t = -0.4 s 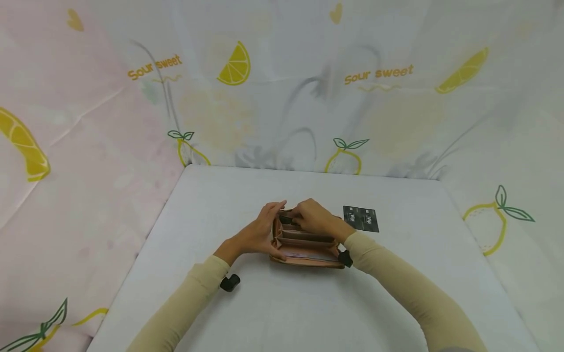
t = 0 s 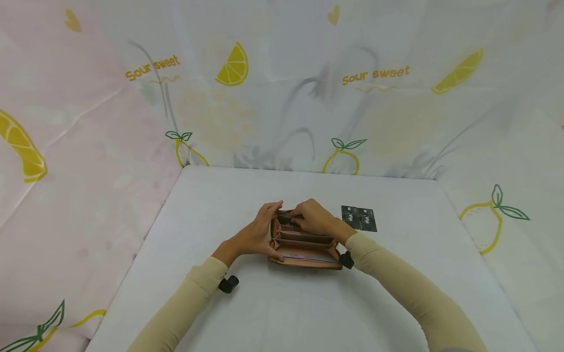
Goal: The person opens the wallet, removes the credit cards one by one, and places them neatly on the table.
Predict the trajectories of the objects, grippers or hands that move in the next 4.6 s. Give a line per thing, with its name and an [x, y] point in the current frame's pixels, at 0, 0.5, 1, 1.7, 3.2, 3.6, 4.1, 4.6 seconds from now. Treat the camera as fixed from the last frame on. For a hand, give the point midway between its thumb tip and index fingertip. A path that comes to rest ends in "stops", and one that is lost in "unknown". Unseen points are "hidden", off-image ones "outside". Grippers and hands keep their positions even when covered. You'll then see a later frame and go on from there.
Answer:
black VIP card: [288, 217] [288, 215] [302, 209] [366, 191] [384, 222] stops
right hand: [285, 219] [286, 214] [300, 205] [369, 189] [387, 222] [387, 224] [385, 225] [370, 207]

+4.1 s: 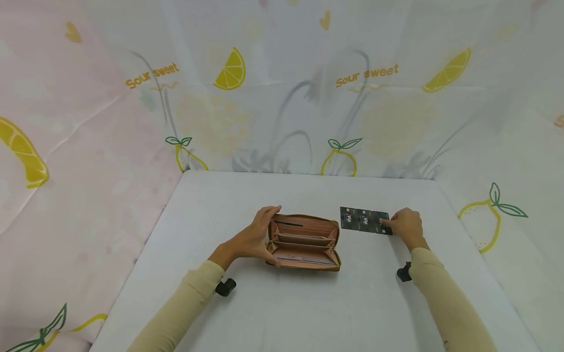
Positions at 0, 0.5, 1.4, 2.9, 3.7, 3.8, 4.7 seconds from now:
black VIP card: [288, 224] [288, 224] [288, 224] [285, 223] [285, 220] [286, 220] [306, 206]
right hand: [383, 225] [367, 207] [292, 204] [283, 225] [286, 221] [285, 221] [304, 202]

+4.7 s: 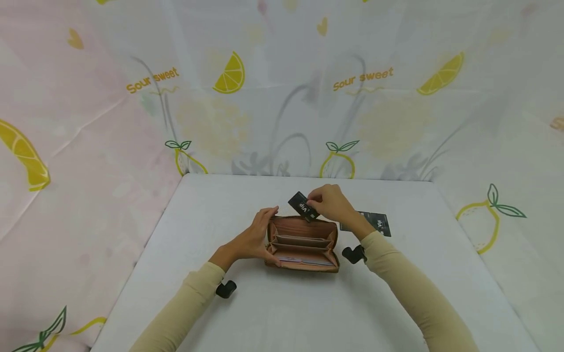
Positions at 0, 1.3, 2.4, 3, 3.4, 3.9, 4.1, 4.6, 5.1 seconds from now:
black VIP card: [304, 206] [399, 218] stops
right hand: [303, 202] [404, 217] [397, 221] [344, 218] [313, 251] [311, 257] [311, 258] [314, 259] [318, 253]

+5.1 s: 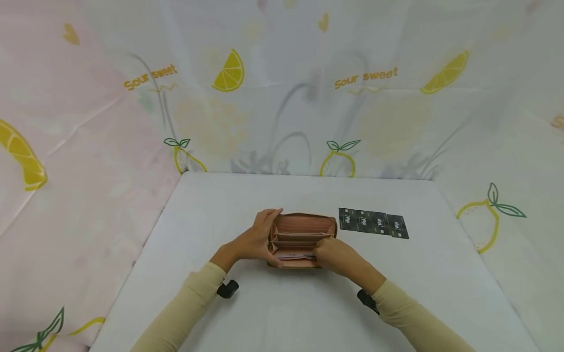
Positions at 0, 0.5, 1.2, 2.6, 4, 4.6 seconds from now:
white card with black stripe: [308, 257] [308, 252] [309, 250] [314, 249] [358, 232] [354, 243]
right hand: [315, 257] [317, 253] [320, 253] [322, 250] [359, 232] [355, 242]

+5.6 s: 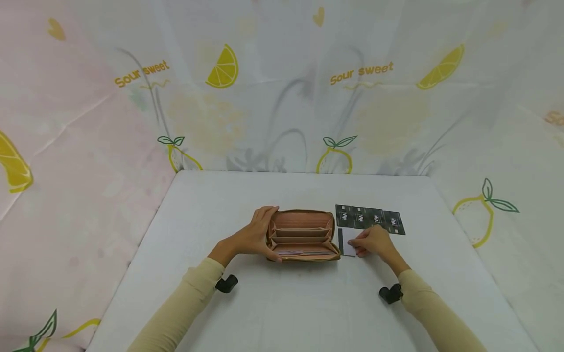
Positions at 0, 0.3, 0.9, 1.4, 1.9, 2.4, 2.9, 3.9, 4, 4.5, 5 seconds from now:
blue card with black stripe: hidden hidden hidden hidden hidden [310, 253] [312, 252] [316, 251] [318, 249] [344, 229] [365, 237]
right hand: [348, 245] [349, 246] [329, 230] [312, 249] [318, 252] [318, 256] [318, 253] [322, 257] [322, 254] [346, 227] [370, 235]

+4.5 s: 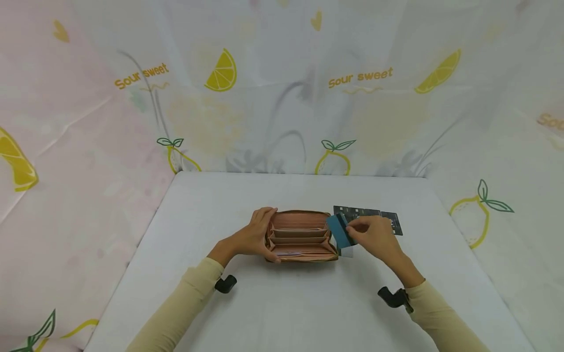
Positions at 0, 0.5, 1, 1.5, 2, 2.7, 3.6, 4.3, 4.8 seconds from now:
blue card with black stripe: [341, 232] [363, 239] [362, 244] stops
right hand: [344, 229] [367, 238] [366, 245] [366, 248] [366, 249] [354, 237] [284, 252] [282, 256] [282, 257]

